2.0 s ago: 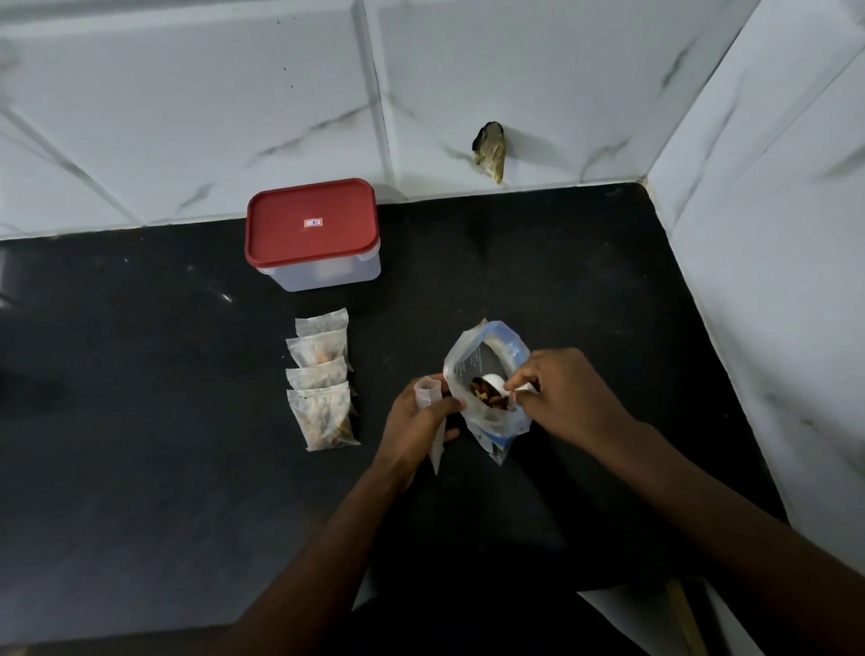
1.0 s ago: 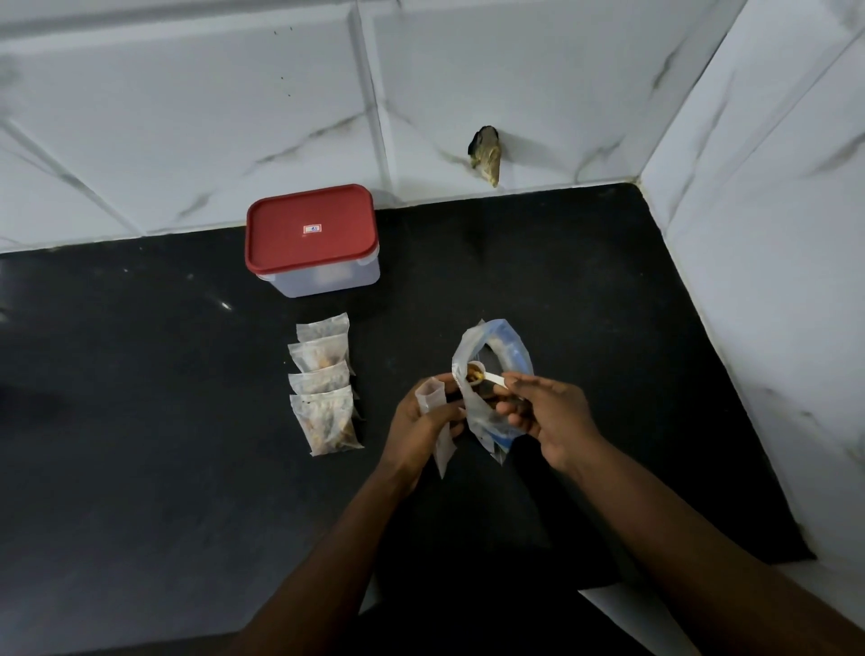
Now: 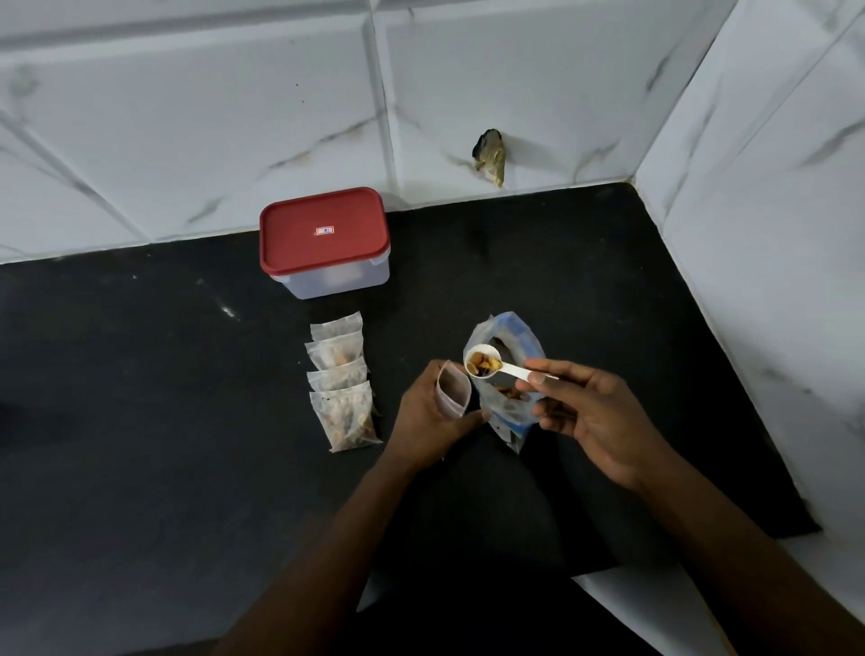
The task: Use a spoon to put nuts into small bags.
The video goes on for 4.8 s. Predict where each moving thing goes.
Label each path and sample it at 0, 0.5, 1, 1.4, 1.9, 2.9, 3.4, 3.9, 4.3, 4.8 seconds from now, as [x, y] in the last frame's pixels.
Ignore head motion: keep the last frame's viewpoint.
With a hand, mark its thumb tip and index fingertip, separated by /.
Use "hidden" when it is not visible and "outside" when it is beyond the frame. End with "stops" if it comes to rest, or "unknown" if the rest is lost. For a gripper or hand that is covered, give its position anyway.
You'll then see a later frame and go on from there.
white plastic measuring spoon: [500, 365] [470, 399] [478, 393] [497, 377] [514, 350] [520, 372] [505, 387] [491, 373] [508, 363] [472, 392]
left hand: [489, 411]/[468, 370] [479, 417]/[468, 391] [482, 410]/[473, 380] [481, 405]/[475, 371] [466, 398]/[457, 367] [488, 428]/[468, 390] [488, 423]/[470, 391] [481, 424]/[469, 393] [480, 416]/[455, 380] [474, 411]/[461, 391]
right hand: [539, 382]/[525, 367] [498, 408]/[494, 396] [509, 412]/[506, 397] [524, 399]/[527, 376] [527, 358]/[524, 348] [526, 373]/[518, 370] [524, 385]/[520, 381] [510, 380]/[506, 377] [537, 377]/[528, 365] [497, 400]/[497, 377]

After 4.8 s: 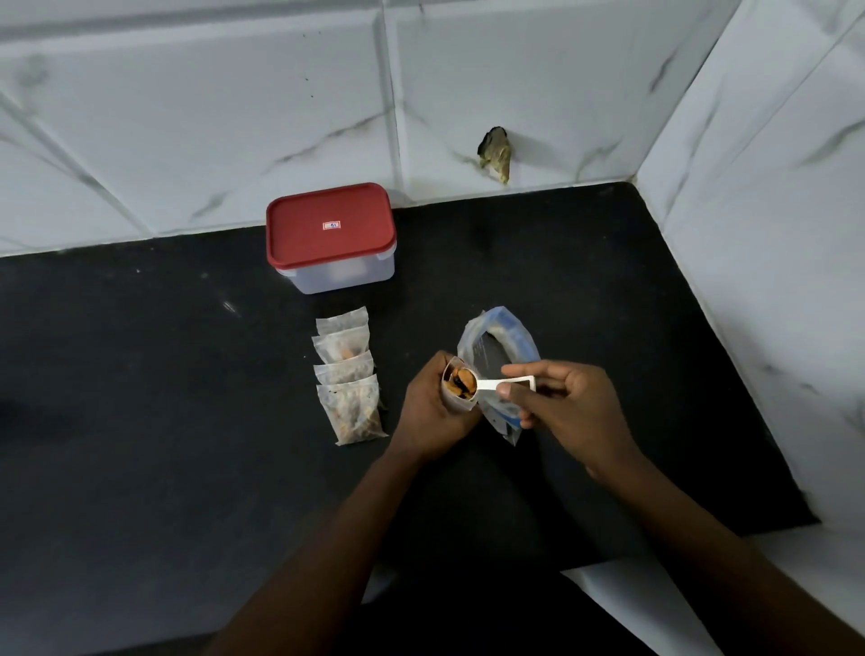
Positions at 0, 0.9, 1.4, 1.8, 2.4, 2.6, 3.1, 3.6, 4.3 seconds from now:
white plastic measuring spoon: [481, 384] [500, 385] [525, 351] [509, 350] [500, 334] [498, 336] [512, 349] [507, 363] [501, 357]
left hand: [481, 404]/[468, 384] [473, 419]/[473, 388] [479, 429]/[470, 394] [484, 429]/[479, 364] [478, 422]/[477, 370] [477, 422]/[476, 371] [472, 423]/[473, 374] [466, 411]/[467, 387] [462, 407]/[464, 387]
right hand: [506, 391]/[505, 369] [535, 399]/[534, 379] [534, 342]/[533, 324] [519, 334]/[506, 318] [505, 329]/[509, 312] [503, 326]/[503, 321] [528, 328]/[524, 305] [516, 337]/[506, 320] [510, 338]/[502, 322]

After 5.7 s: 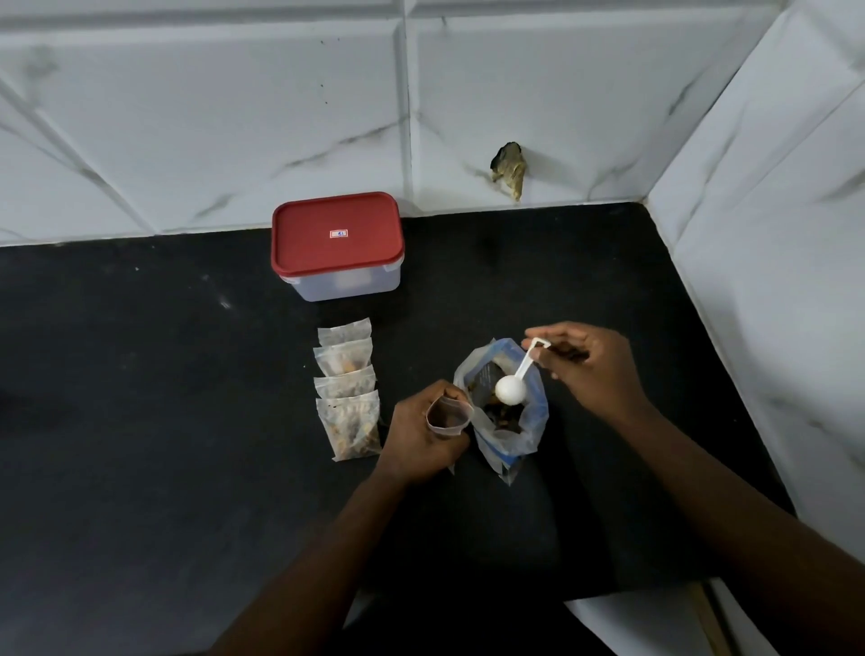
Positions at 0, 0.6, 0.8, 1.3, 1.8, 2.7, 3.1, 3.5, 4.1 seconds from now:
white plastic measuring spoon: [519, 376] [520, 398] [531, 412] [526, 407] [511, 398] [519, 386] [521, 390] [505, 412] [506, 405]
small clear zip bag: [447, 418] [450, 421] [453, 422] [450, 426] [445, 426] [450, 430] [449, 431] [456, 432] [468, 441]
left hand: [465, 429]/[468, 408] [467, 432]/[470, 408] [469, 433]/[473, 412] [464, 441]/[470, 417] [461, 447]/[461, 411] [464, 452]/[462, 402] [462, 453]/[461, 401] [468, 454]/[464, 395] [481, 469]/[475, 388]
right hand: [537, 353]/[529, 333] [533, 412]/[530, 370] [535, 425]/[533, 396] [526, 424]/[528, 407] [513, 414]/[513, 397] [524, 400]/[519, 389] [536, 403]/[528, 397] [513, 422]/[508, 414] [519, 413]/[514, 406]

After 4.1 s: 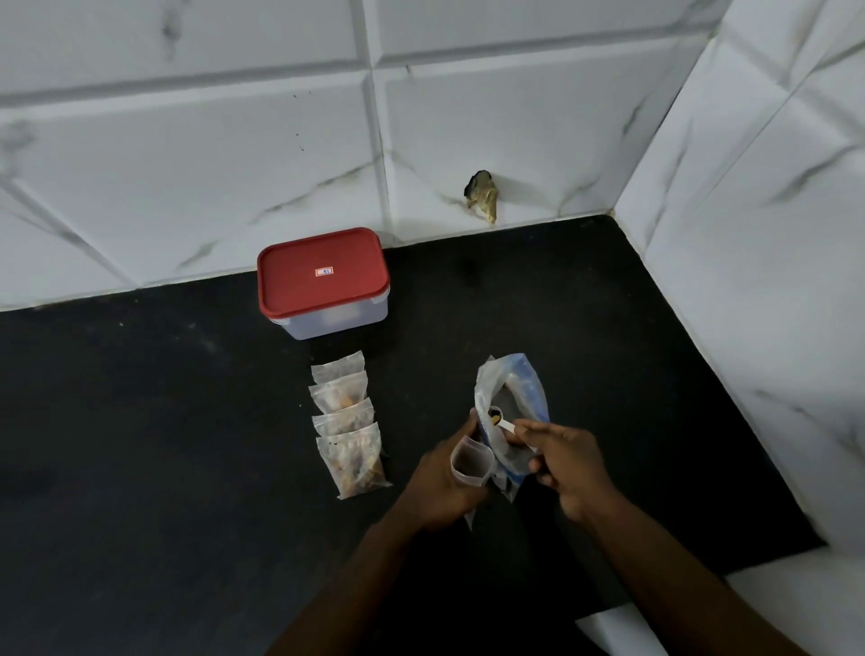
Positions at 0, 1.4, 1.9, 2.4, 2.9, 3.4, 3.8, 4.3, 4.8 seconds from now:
white plastic measuring spoon: [504, 423] [469, 449] [456, 461] [508, 430] [514, 396] [501, 421] [495, 414] [518, 400] [480, 464]
small clear zip bag: [472, 464] [444, 458] [445, 468] [440, 467] [449, 452] [455, 447] [463, 451] [458, 451] [462, 461]
left hand: [487, 491]/[473, 410] [472, 476]/[458, 440] [460, 485]/[451, 449] [455, 492]/[449, 454] [464, 470]/[461, 443] [468, 466]/[467, 435] [473, 474]/[476, 440] [472, 471]/[471, 431] [490, 476]/[474, 442]
right hand: [518, 430]/[513, 424] [494, 470]/[488, 451] [486, 489]/[478, 472] [525, 457]/[526, 440] [525, 410]/[519, 399] [513, 428]/[502, 419] [510, 418]/[506, 413] [544, 412]/[537, 405] [499, 481]/[488, 466]

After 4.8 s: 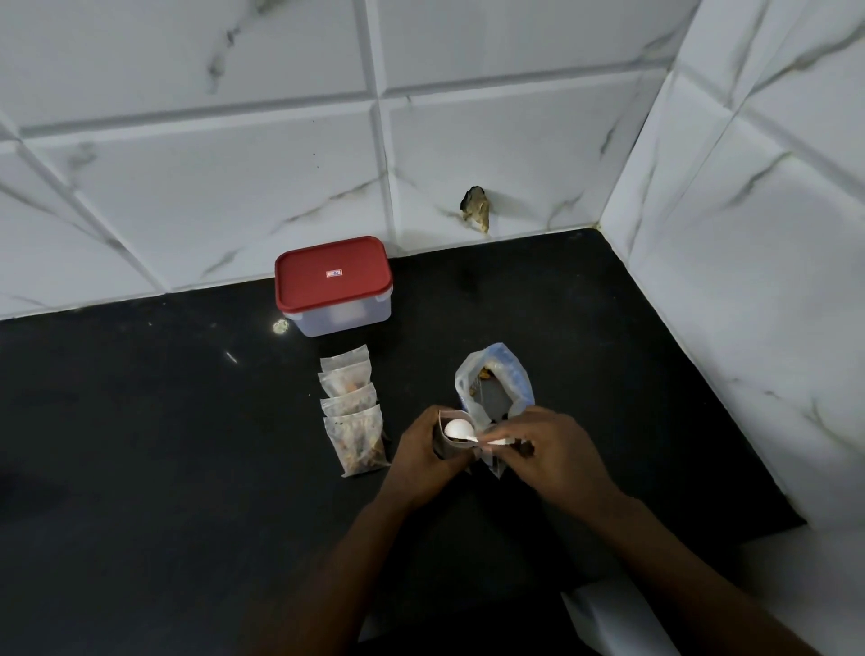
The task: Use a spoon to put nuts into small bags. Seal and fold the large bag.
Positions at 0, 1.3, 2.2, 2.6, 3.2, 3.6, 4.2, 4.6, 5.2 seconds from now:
white plastic measuring spoon: [472, 436] [508, 417] [508, 417] [508, 417] [508, 417] [508, 417] [508, 415] [508, 415] [508, 385]
small clear zip bag: [456, 437] [393, 476] [357, 483] [365, 467] stops
left hand: [482, 449]/[467, 420] [401, 460]/[403, 454] [351, 469]/[361, 468] [340, 465]/[348, 464] [330, 440]/[332, 442] [328, 440]/[329, 433] [402, 414]/[407, 404] [475, 406]/[469, 395] [476, 403]/[460, 389]
right hand: [488, 446]/[478, 435] [416, 453]/[411, 433] [367, 465]/[369, 435] [377, 444]/[377, 435] [370, 434]/[379, 418] [380, 432]/[386, 414] [459, 385]/[456, 378] [518, 420]/[532, 417] [526, 404]/[527, 392]

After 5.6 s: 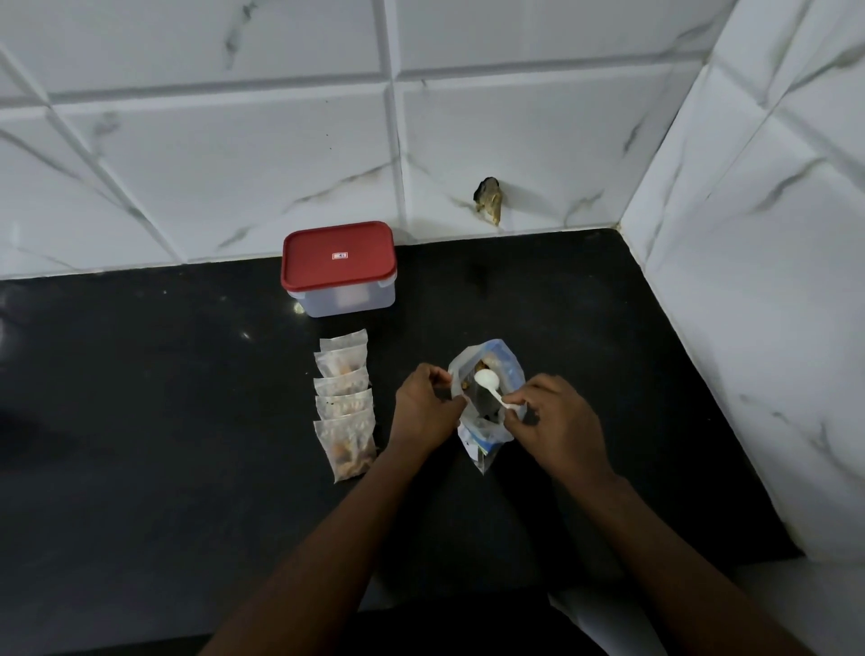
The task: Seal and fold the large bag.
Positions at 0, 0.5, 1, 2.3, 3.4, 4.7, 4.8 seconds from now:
white plastic measuring spoon: [495, 388] [489, 391] [508, 348] [517, 336] [433, 260] [436, 272] [436, 272]
left hand: [463, 397]/[452, 379] [469, 387]/[453, 371] [483, 358]/[478, 354] [480, 360]/[480, 359] [468, 359]/[458, 347] [449, 382]/[447, 375] [440, 384]/[437, 378]
right hand: [506, 416]/[507, 400] [511, 403]/[516, 393] [538, 353]/[537, 345] [539, 345]/[542, 335] [441, 285]/[438, 280] [504, 382]/[501, 383] [502, 384]/[501, 382]

